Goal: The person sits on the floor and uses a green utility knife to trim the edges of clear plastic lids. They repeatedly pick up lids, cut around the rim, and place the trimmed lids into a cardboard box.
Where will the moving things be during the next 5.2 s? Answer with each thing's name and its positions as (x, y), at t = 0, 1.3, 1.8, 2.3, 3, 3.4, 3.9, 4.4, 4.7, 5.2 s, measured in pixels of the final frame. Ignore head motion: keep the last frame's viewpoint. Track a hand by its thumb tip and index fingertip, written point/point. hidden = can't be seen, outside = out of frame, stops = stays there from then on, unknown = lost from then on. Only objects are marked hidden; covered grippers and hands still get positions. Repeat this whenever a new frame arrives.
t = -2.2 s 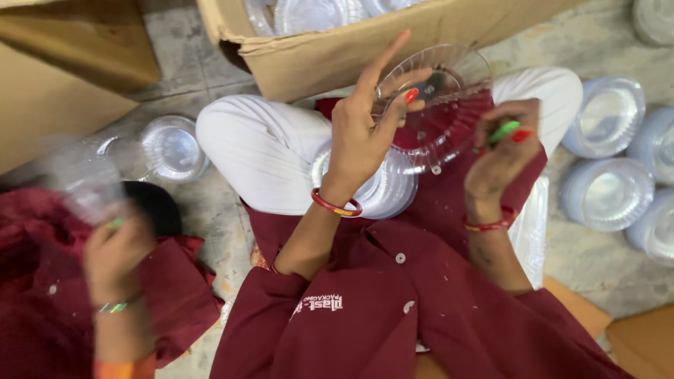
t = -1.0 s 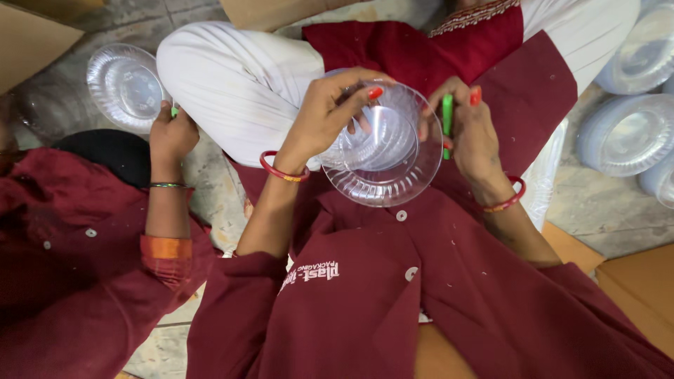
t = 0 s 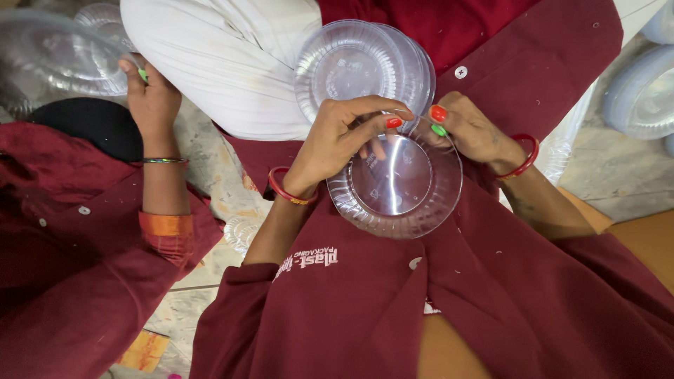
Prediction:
green utility knife: (437, 130) (414, 112) (452, 143) (395, 106) (422, 161) (395, 116) (387, 132) (384, 110) (379, 124) (395, 144)
clear plastic lid: (395, 175) (379, 164) (354, 150) (357, 153) (346, 162) (341, 154) (341, 161) (335, 156) (338, 160) (348, 169)
left hand: (385, 118)/(403, 109) (357, 110)/(374, 102) (321, 102)/(339, 90) (322, 102)/(337, 93) (300, 111)/(313, 98) (292, 114)/(303, 101) (292, 121)/(303, 109) (284, 118)/(295, 105) (286, 122)/(299, 110) (294, 129)/(306, 115)
right hand: (438, 110)/(450, 143) (410, 87)/(425, 125) (445, 117)/(458, 143) (392, 77)/(409, 116) (415, 132)/(430, 159) (394, 94)/(411, 128) (386, 106)/(394, 144) (383, 88)/(401, 127) (380, 99)/(389, 138) (394, 132)/(402, 156)

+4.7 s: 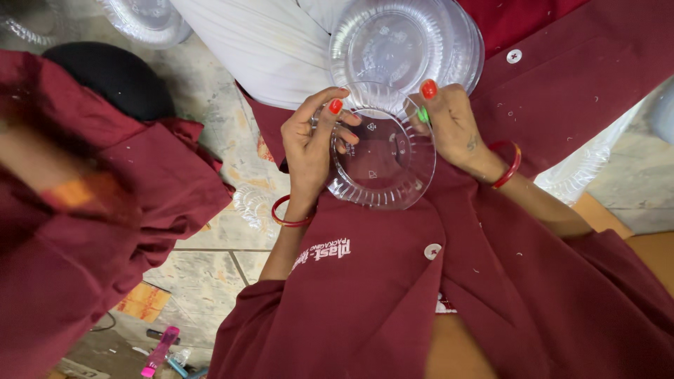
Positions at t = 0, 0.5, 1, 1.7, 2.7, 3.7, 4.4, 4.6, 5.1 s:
green utility knife: (422, 115) (437, 137) (435, 114) (426, 156) (438, 149) (550, 33) (496, 78) (510, 77) (539, 72)
clear plastic lid: (378, 146) (386, 156) (369, 141) (362, 143) (360, 139) hidden hidden hidden hidden
stack of clear plastic lids: (404, 51) (404, 51) (404, 51) (404, 51) (404, 51) (397, 56) (413, 74) (418, 77) (439, 70)
left hand: (333, 103)/(345, 92) (339, 111)/(352, 98) (322, 105)/(330, 91) (313, 107)/(322, 94) (305, 108)/(313, 93) (357, 43)/outside (399, 93)/(372, 39) (395, 81)/(373, 43) (412, 78)/(398, 30)
right hand: (429, 90)/(429, 129) (439, 125)/(440, 149) (443, 90)/(446, 130) (428, 135)/(436, 154) (435, 127)/(432, 150) (526, 29)/(532, 15) (447, 92)/(467, 54) (455, 85)/(477, 54) (487, 84)/(513, 50)

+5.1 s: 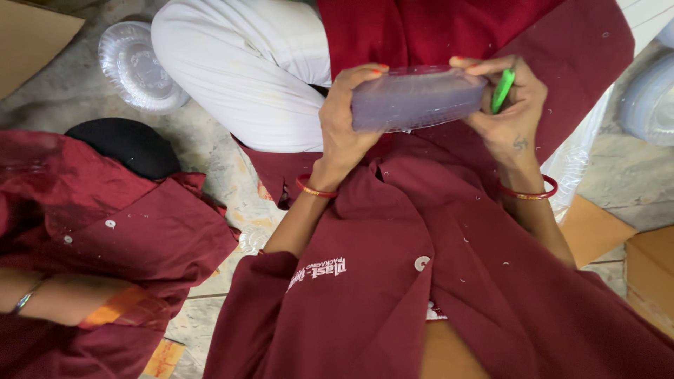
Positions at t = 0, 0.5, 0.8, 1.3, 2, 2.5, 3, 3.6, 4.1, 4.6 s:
green utility knife: (502, 91) (457, 97) (450, 103) (426, 111) (433, 108) (445, 108) (439, 113) (443, 96) (437, 48) (411, 87)
stack of clear plastic lids: (418, 99) (396, 101) (389, 98) (387, 92) (381, 75) (364, 76) (363, 73) (360, 59) (344, 38) (344, 38)
clear plastic lid: hidden hidden hidden hidden hidden hidden hidden (300, 71) (390, 138) (393, 157)
left hand: (394, 109)/(375, 72) (380, 116)/(366, 76) (367, 94)/(362, 73) (364, 84)/(358, 65) (358, 66)/(336, 38) (343, 84)/(316, 28) (363, 103)/(378, 96) (262, 65)/(267, 51) (355, 77)/(373, 80) (378, 99)/(385, 109)
right hand: (461, 105)/(476, 75) (415, 108)/(432, 70) (408, 99)/(430, 69) (405, 96)/(407, 80) (405, 102)/(417, 90) (409, 104)/(426, 93) (409, 107)/(416, 95) (403, 92)/(411, 74) (450, 21)/(424, 52) (412, 61)/(420, 103)

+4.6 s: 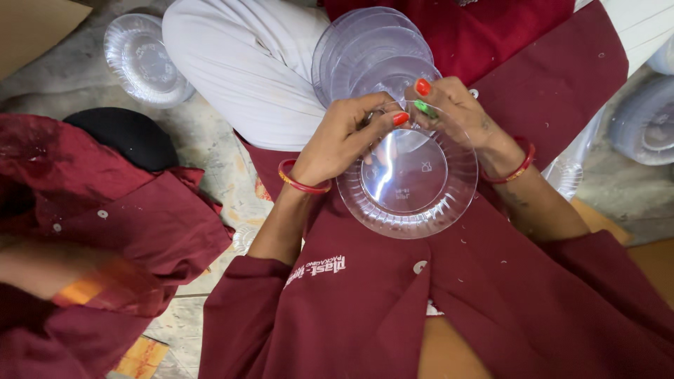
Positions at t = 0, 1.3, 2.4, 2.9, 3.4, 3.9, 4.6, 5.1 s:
green utility knife: (423, 107) (479, 113) (422, 110) (416, 102) (430, 110) (432, 136) (419, 90) (424, 76)
clear plastic lid: (406, 171) (385, 164) (392, 169) (384, 165) (370, 163) (349, 152) (331, 92) (379, 38)
left hand: (397, 118)/(401, 127) (371, 110)/(387, 113) (370, 116)/(386, 120) (361, 109)/(375, 119) (340, 112)/(353, 117) (310, 106)/(327, 110) (271, 77)/(279, 51) (347, 72)/(342, 29)
right hand: (426, 85)/(430, 122) (472, 91)/(481, 119) (419, 88)/(428, 124) (417, 79)/(420, 116) (437, 85)/(441, 121) (442, 116)/(436, 144) (423, 94)/(409, 92) (394, 75)/(408, 50)

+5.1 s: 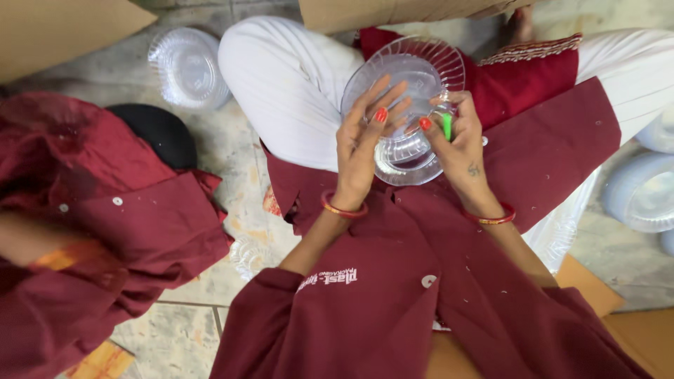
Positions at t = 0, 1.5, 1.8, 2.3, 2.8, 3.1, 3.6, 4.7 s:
green utility knife: (447, 125) (459, 96) (443, 103) (554, 75) (478, 125) (449, 124) (464, 126) (427, 102)
stack of clear plastic lids: (400, 121) (404, 112) (399, 113) (400, 110) (406, 110) (396, 117) (414, 135) (378, 104)
clear plastic lid: (413, 89) (435, 54) (435, 56) hidden hidden hidden hidden hidden
left hand: (384, 113)/(383, 78) (425, 105)/(428, 51) (425, 94)/(429, 44) (385, 114)/(373, 60) (411, 106)/(371, 35) (399, 119)/(371, 66) (408, 163)/(389, 109) (367, 117)/(360, 84)
right hand: (421, 121)/(435, 102) (401, 130)/(445, 99) (397, 124)/(433, 108) (522, 60)/(526, 72) (456, 126)/(479, 109) (430, 121)/(448, 112) (449, 121)/(447, 107) (425, 95)/(418, 73)

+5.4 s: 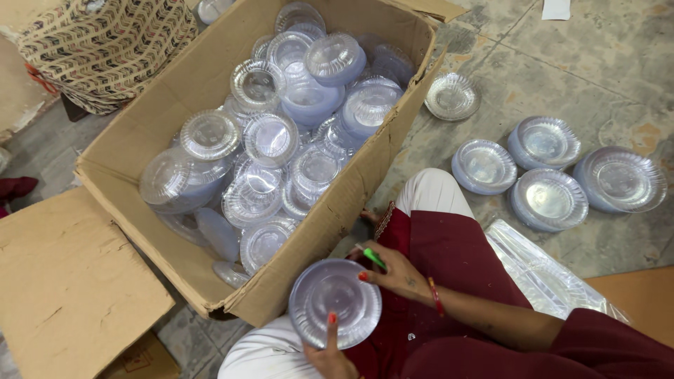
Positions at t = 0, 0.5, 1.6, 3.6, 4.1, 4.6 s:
green utility knife: (373, 257) (476, 203) (656, 310) hidden hidden outside
stack of clear plastic lids: (335, 304) (427, 240) (664, 239) (633, 205) stops
stack of wide clear plastic lids: (621, 180) (621, 180) (621, 180) (621, 180) (643, 182) (664, 185)
left hand: (336, 315)/(313, 308) (417, 261)/(393, 231) (528, 240)/(523, 201) (518, 238)/(525, 213) (520, 243)/(526, 218) (516, 234)/(518, 207)
right hand: (360, 277)/(353, 255) (453, 241)/(445, 205) outside unknown

